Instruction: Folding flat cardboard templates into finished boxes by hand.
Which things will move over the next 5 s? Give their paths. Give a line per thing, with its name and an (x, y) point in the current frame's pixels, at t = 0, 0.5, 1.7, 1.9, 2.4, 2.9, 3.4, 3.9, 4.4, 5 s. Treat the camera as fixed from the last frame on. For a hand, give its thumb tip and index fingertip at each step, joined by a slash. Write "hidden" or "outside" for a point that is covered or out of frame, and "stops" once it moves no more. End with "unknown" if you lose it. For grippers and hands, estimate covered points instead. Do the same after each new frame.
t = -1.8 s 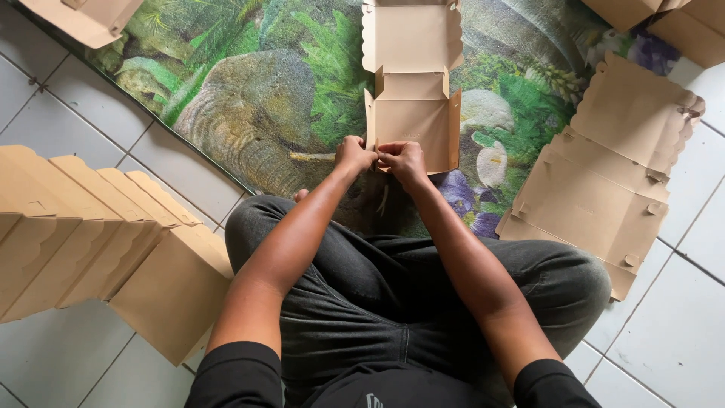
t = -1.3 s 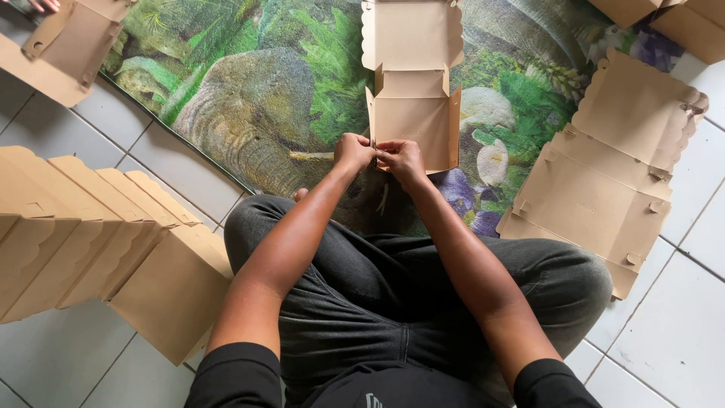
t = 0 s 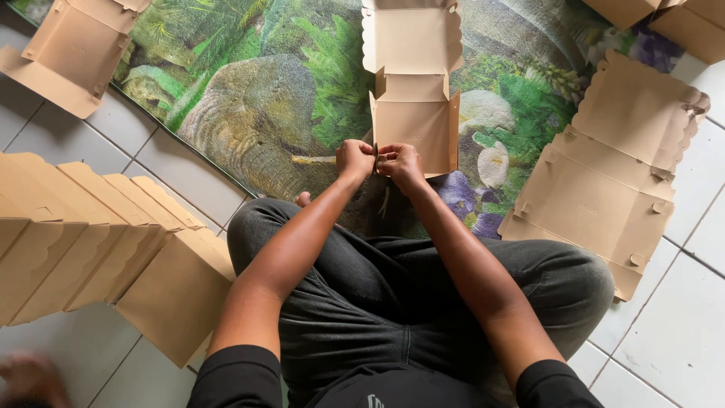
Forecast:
brown cardboard box with scalloped lid: (413, 90) (412, 92) (410, 95) (409, 95) (410, 95) (412, 96) (410, 95) (410, 99) (408, 128) (408, 130)
left hand: (369, 160)/(376, 153) (377, 156)/(381, 154) (370, 157)/(371, 154) (374, 159)/(372, 150) (373, 166)/(372, 163) (369, 164)/(371, 167) (371, 165)/(362, 161) (372, 171)/(361, 165) (368, 202)/(358, 192) (366, 201)/(357, 192)
right hand: (377, 165)/(378, 153) (380, 162)/(380, 152) (378, 166)/(374, 164) (377, 166)/(376, 164) (380, 165)/(376, 159) (433, 137)/(441, 130) (459, 163)/(464, 160) (454, 166)/(459, 166) (443, 201)/(454, 200) (448, 202)/(457, 200)

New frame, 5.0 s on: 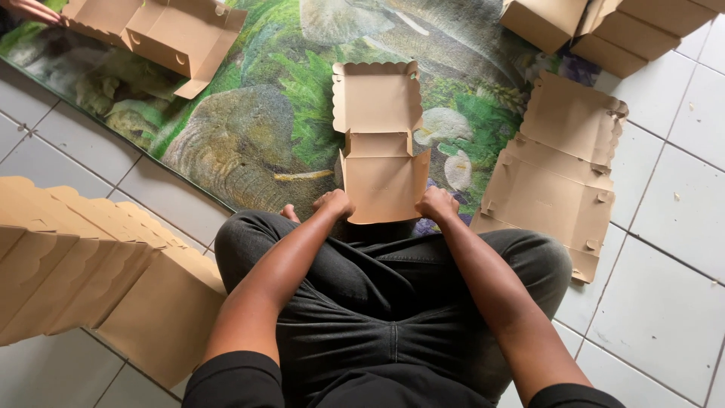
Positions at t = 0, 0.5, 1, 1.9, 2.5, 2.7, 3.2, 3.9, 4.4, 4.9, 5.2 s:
brown cardboard box with scalloped lid: (378, 144) (381, 149) (382, 139) (378, 150) (383, 154) (382, 162) (385, 170) (386, 169) (377, 164) (370, 160) (373, 154)
left hand: (345, 210)/(337, 204) (360, 169)/(332, 174) (359, 131)/(341, 117) (357, 146)/(346, 133) (344, 163)/(357, 135) (348, 175)/(359, 140) (366, 166)/(361, 164) (386, 173)/(394, 154) (377, 164)/(383, 146) (376, 160)/(377, 154) (408, 144)/(399, 153)
right hand: (419, 205)/(428, 203) (409, 178)/(431, 196) (409, 137)/(427, 125) (414, 149)/(416, 142) (417, 167)/(414, 137) (416, 172)/(411, 146) (418, 177)/(414, 157) (419, 164)/(412, 160) (424, 146)/(430, 130) (435, 153)/(438, 149) (419, 161)/(421, 159)

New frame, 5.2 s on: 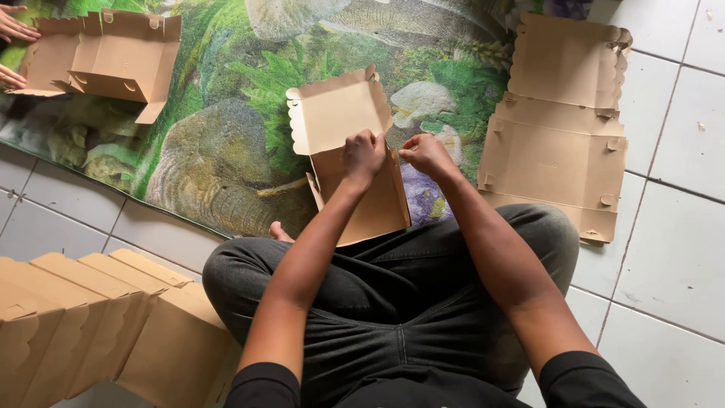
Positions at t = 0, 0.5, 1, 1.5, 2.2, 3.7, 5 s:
brown cardboard box with scalloped lid: (349, 155) (353, 157) (355, 158) (355, 157) (357, 157) (358, 156) (370, 146)
left hand: (384, 136)/(376, 147) (384, 159)/(388, 158) (390, 162)/(394, 162) (386, 157)/(389, 154) (389, 161)/(393, 157) (397, 162)/(396, 157) (353, 156)/(351, 153)
right hand: (399, 154)/(402, 149) (398, 157)/(402, 150) (403, 160)/(402, 147) (399, 162)/(403, 151) (397, 163)/(405, 152) (399, 155)/(397, 152) (412, 146)/(415, 136)

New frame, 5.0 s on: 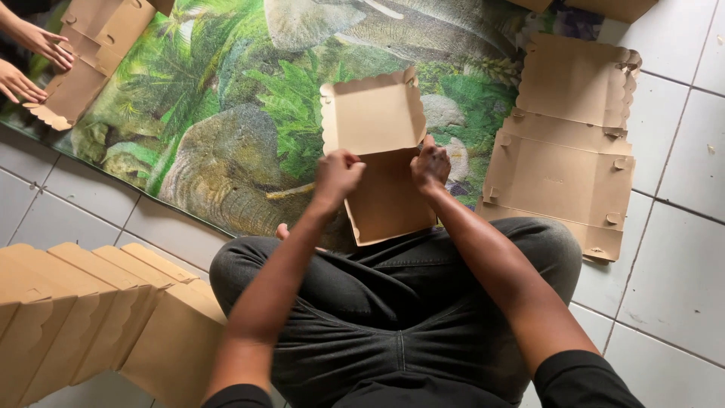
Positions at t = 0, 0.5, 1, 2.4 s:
left hand: (362, 165)/(360, 162) (334, 184)/(321, 186) (335, 185)/(328, 189) (331, 190)/(337, 184)
right hand: (421, 158)/(424, 148) (401, 162)/(423, 135) (339, 169)/(344, 170) (345, 190)/(339, 174)

